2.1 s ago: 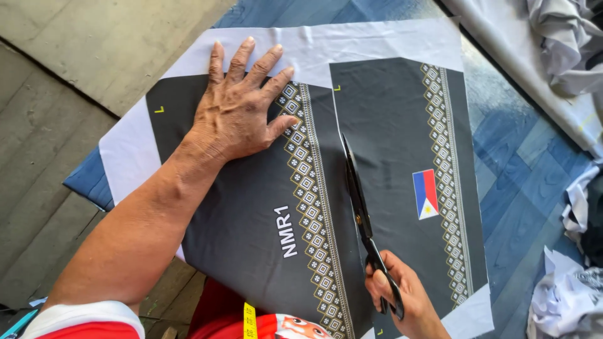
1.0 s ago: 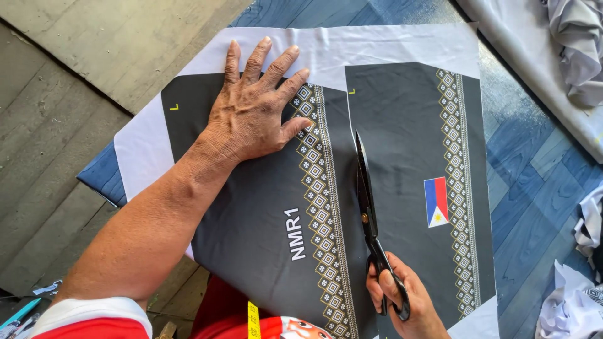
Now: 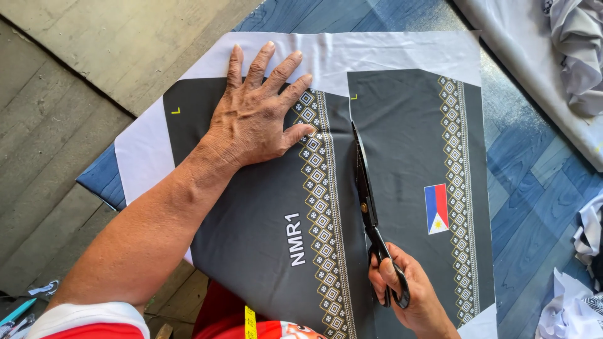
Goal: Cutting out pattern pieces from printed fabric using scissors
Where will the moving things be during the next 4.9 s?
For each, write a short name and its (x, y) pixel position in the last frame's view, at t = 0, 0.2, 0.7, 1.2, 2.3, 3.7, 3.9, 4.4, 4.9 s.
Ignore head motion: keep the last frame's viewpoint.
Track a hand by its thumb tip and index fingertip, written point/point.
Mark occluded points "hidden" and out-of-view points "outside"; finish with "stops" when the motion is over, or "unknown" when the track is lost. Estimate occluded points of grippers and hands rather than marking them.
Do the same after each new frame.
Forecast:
black tailor scissors: (366, 208) (367, 205) (364, 202) (366, 189) (364, 173) (357, 132) (356, 123) (405, 184) outside
black fabric panel with NMR1 lettering: (265, 210) (265, 210) (265, 210) (265, 210) (265, 210) (265, 210) (265, 210) (265, 207) (316, 209)
right hand: (383, 261)/(374, 269) (388, 257)/(374, 264) (381, 258)/(373, 265) (383, 236)/(372, 246) (379, 219)/(377, 234) (374, 173)/(371, 190) (372, 151)/(365, 170) (390, 252)/(400, 257) outside

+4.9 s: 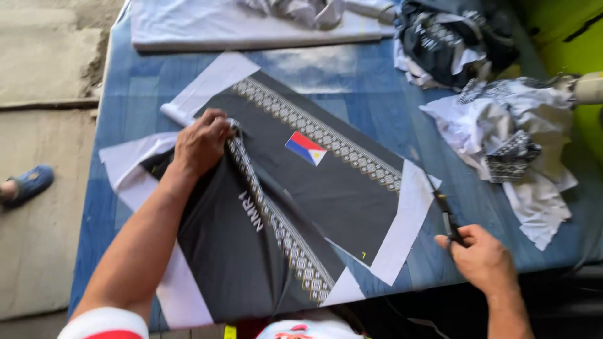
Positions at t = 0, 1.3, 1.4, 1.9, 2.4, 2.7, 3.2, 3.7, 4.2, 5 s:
black tailor scissors: (443, 205) (460, 184) stops
black fabric panel with NMR1 lettering: (231, 221) (209, 224) (208, 225) (238, 221) (251, 217) (254, 220) (289, 211) (279, 212) (237, 230) (255, 221)
black fabric panel with Philippine flag: (301, 162) (301, 162) (301, 162) (307, 159) (336, 171) (344, 172) (368, 163) (360, 166) (349, 162) (355, 161)
left hand: (231, 130)/(225, 129) (187, 204)/(164, 180) (191, 208)/(168, 182) (248, 172)/(234, 147) (238, 139)/(241, 114) (318, 188)/(286, 149) (378, 216)/(370, 180) (303, 248)/(286, 221) (192, 255)/(171, 245) (305, 201)/(301, 139)
right hand: (439, 241)/(454, 240) (439, 239)/(442, 226) (414, 243)/(424, 226) (397, 244)/(399, 244) (427, 251)/(428, 243) (443, 243)/(445, 238) (441, 242)/(445, 234) (429, 231)/(434, 215) (400, 223)/(398, 206) (377, 270)/(390, 227)

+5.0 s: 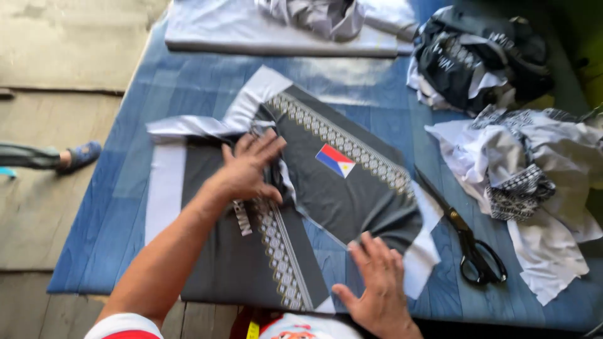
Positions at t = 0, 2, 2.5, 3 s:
left hand: (278, 205)/(285, 145) (448, 97)/(453, 72) (386, 190)/(384, 162) (345, 239)/(358, 212)

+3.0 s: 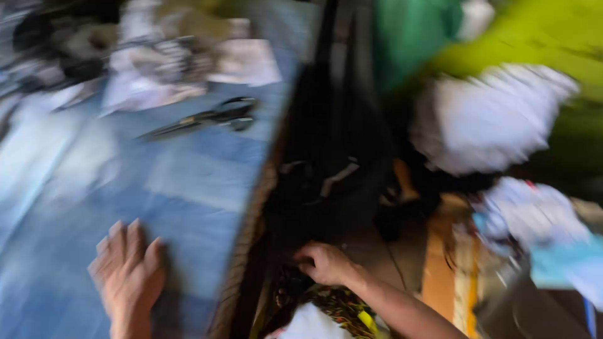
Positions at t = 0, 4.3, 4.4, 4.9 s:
left hand: (153, 240)/(133, 221) outside outside outside
right hand: (302, 266)/(298, 260) outside outside outside

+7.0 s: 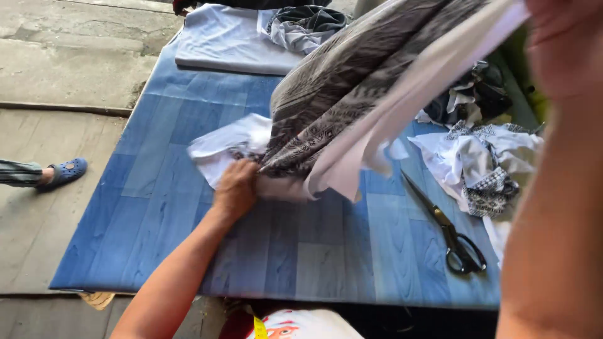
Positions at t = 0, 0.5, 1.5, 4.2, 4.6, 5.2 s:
white fabric with black geometric print and NMR1 lettering: (334, 113) (340, 146) (346, 128) (262, 84) (231, 147) (258, 185)
left hand: (251, 180)/(256, 176) (123, 128)/(125, 128) outside/(332, 18) unknown

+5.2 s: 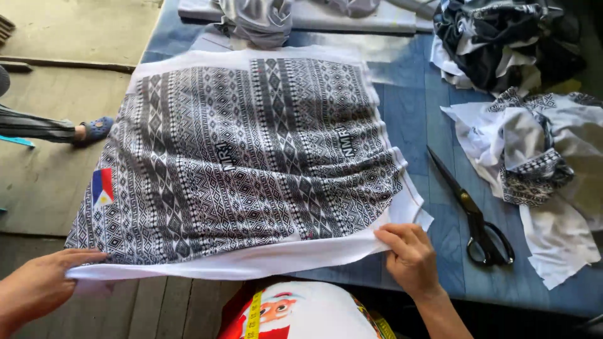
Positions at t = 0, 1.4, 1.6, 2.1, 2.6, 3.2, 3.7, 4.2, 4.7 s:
black tailor scissors: (466, 201) (466, 201) (466, 201) (466, 201) (466, 201) (460, 193) (456, 220) (451, 272) (445, 330)
white fabric with black geometric print and NMR1 lettering: (254, 160) (268, 153) (266, 149) (274, 145) (278, 146) (278, 146) (277, 147) (288, 145) (285, 144)
crumpled white-grey fabric bundle: (254, 21) (254, 21) (254, 21) (254, 21) outside (286, 26) hidden hidden hidden
left hand: (72, 277)/(105, 264) (218, 174)/(206, 148) (222, 161)/(211, 133) (266, 49)/(275, 46) (275, 36)/(271, 21) (340, 113)/(336, 89) (432, 249)/(425, 235) (432, 231)/(434, 227) (426, 233)/(434, 230)
right hand: (397, 241)/(377, 232) (418, 244)/(417, 224) (415, 241)/(415, 221) (424, 243)/(427, 226) (424, 245)/(428, 233) (493, 218)/(505, 199) (495, 250)/(492, 247) unknown

